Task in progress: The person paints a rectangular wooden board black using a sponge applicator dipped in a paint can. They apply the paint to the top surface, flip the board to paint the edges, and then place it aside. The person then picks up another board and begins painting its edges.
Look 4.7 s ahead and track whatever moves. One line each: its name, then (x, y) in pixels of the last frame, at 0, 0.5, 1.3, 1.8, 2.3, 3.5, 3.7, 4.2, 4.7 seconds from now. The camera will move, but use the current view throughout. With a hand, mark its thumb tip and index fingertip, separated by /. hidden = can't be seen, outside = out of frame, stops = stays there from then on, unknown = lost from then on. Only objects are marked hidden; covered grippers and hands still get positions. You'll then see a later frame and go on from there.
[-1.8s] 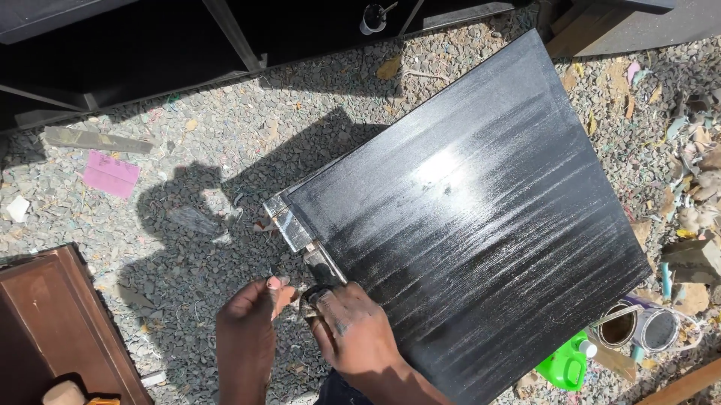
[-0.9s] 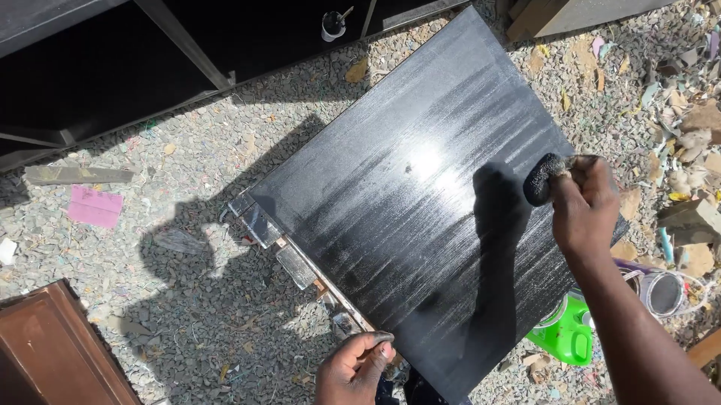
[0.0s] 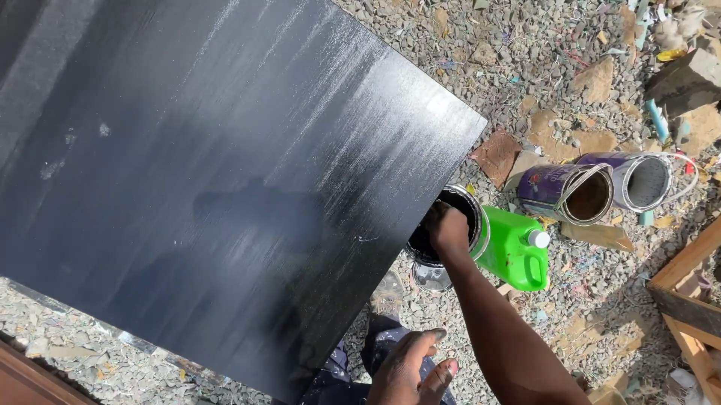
black paint-soaked sponge applicator: (434, 219) (436, 228) (432, 237) (497, 282) (132, 155) (44, 185) (33, 216) (80, 108) outside
left hand: (452, 357)/(444, 333) (427, 348)/(422, 331) (432, 364)/(426, 340) (339, 359)/(352, 344) outside outside outside outside outside
right hand: (429, 220)/(436, 210) (433, 215)/(437, 215) (435, 226)/(439, 226) (498, 262)/(478, 243) (138, 149)/(135, 132) (53, 188)/(51, 173) (36, 233)/(32, 231) (90, 123)/(85, 112) outside

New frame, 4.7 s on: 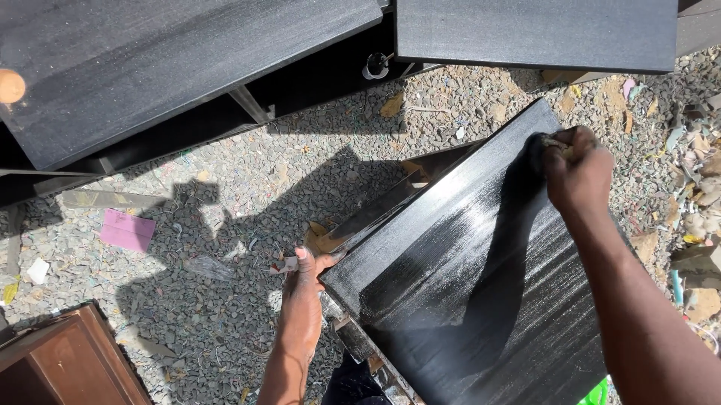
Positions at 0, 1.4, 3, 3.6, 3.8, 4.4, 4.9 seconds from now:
black paint-soaked sponge applicator: (543, 152) (348, 266) outside outside outside outside outside
left hand: (296, 255)/(340, 259) (266, 252)/(338, 248) outside outside outside outside outside
right hand: (547, 164)/(542, 159) (351, 294)/(355, 280) outside outside outside outside outside

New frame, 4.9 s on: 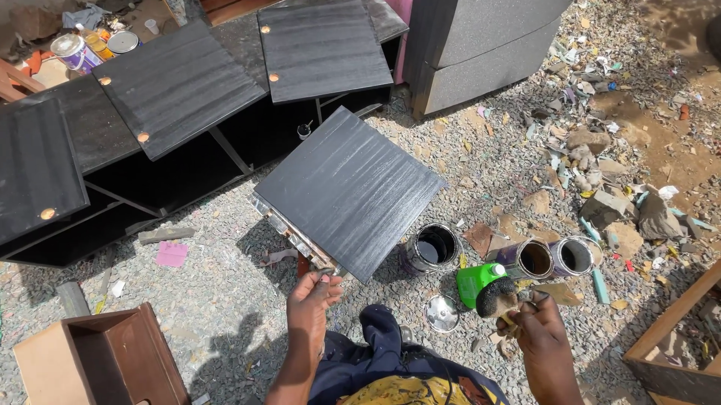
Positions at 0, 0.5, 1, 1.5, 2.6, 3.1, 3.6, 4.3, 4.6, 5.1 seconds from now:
black paint-soaked sponge applicator: (497, 299) (532, 315) (504, 270) (439, 195) (468, 176) (469, 197) (522, 222) outside outside outside
glossy black painted board: (350, 189) (350, 189) (350, 189) (350, 189) (359, 196) (356, 208) (392, 201) (538, 292) (606, 363) (644, 379)
left hand: (329, 280)/(331, 275) (342, 277)/(344, 272) (327, 260)/(319, 258) (273, 207)/(276, 214) (249, 200)/(256, 207) (249, 194)/(251, 201) (292, 156)/(299, 164) (517, 162)/(518, 170) (659, 218)/(657, 226) outside
right hand: (526, 306)/(522, 297) (568, 321)/(561, 303) (514, 292)/(534, 296) (441, 200)/(442, 210) (456, 177)/(459, 188) (463, 199)/(465, 205) (507, 225)/(510, 231) outside outside outside

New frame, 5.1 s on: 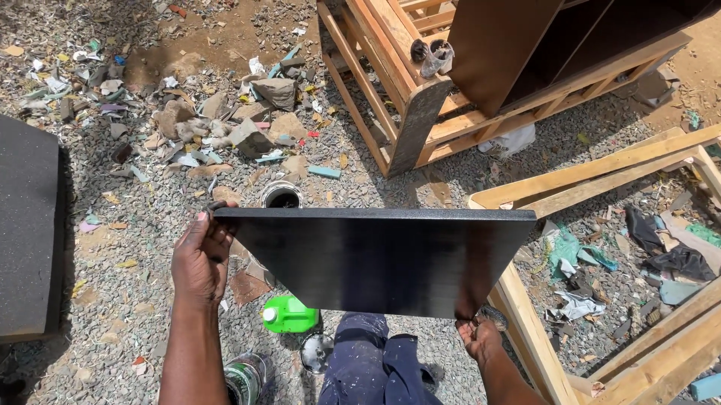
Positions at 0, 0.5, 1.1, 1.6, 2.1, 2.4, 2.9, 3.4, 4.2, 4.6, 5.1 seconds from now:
black paint-soaked sponge applicator: (492, 318) (462, 250) (437, 217) (436, 219) (440, 201) (440, 200) (421, 211) (448, 355) outside outside outside
glossy black painted board: (377, 259) (388, 204) (386, 174) (388, 170) (396, 166) (389, 170) stops
left hand: (205, 213)/(222, 206) (285, 106)/(291, 108) (319, 120)/(323, 118) (331, 120)/(334, 118) (344, 118)/(339, 114) (343, 140)/(336, 142) (372, 238)/(366, 236) outside/(399, 403) outside outside outside
right hand: (478, 319)/(471, 317) (453, 247)/(450, 246) (430, 215)/(424, 215) (431, 224)/(427, 225) (433, 200)/(430, 206) (430, 205)/(427, 208) (407, 225)/(410, 232) (442, 379)/(440, 390) outside outside outside

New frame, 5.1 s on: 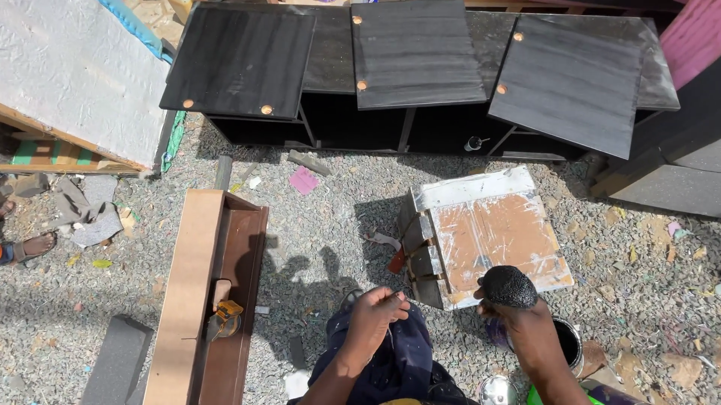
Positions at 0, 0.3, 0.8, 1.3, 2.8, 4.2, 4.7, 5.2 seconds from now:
black paint-soaked sponge applicator: (509, 288) (470, 175) (448, 103) (452, 113) (541, 285) (499, 308) (512, 311) (520, 275)
black door board with hinge holes and bare tan reverse: (415, 52) (415, 52) (413, 39) (414, 24) (536, 270) (517, 215) (530, 207) (559, 202)
left hand: (403, 296)/(404, 300) (390, 191)/(391, 194) (394, 108)/(394, 117) (393, 75)/(393, 86) (525, 186)/(494, 195) (448, 175)/(443, 177) (469, 165)/(465, 169) (535, 154)/(538, 177)
right hand: (490, 301)/(489, 306) (449, 187)/(441, 187) (426, 105)/(420, 110) (434, 109)/(427, 114) (576, 279)/(561, 276) (519, 323)/(526, 277) (536, 337)/(545, 282) (549, 271)/(561, 255)

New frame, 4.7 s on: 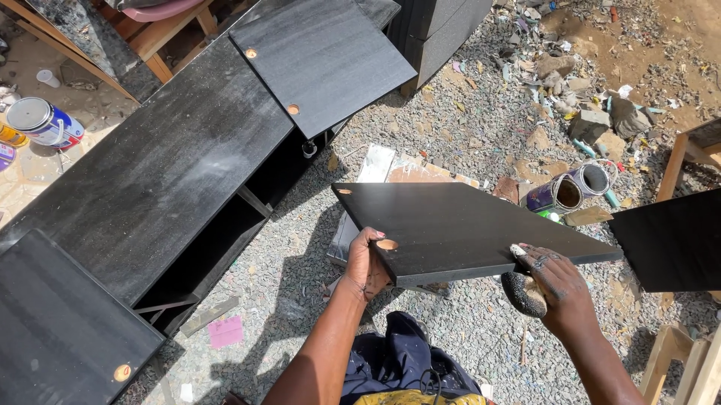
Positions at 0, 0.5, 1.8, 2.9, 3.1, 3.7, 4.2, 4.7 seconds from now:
black paint-soaked sponge applicator: (523, 292) (507, 274) (537, 207) (607, 284) (647, 328) outside outside outside
black door board with hinge holes and bare tan reverse: (464, 228) (481, 212) (438, 231) (430, 226) stops
left hand: (381, 235)/(381, 238) (424, 190)/(440, 199) (389, 264)/(383, 263) (551, 326)/(543, 327) (572, 371)/(565, 374) outside outside outside
right hand: (549, 288)/(519, 255) (516, 249)/(511, 232) (523, 207)/(527, 206) (628, 282)/(624, 300) (658, 339)/(640, 338) outside/(709, 341) outside outside

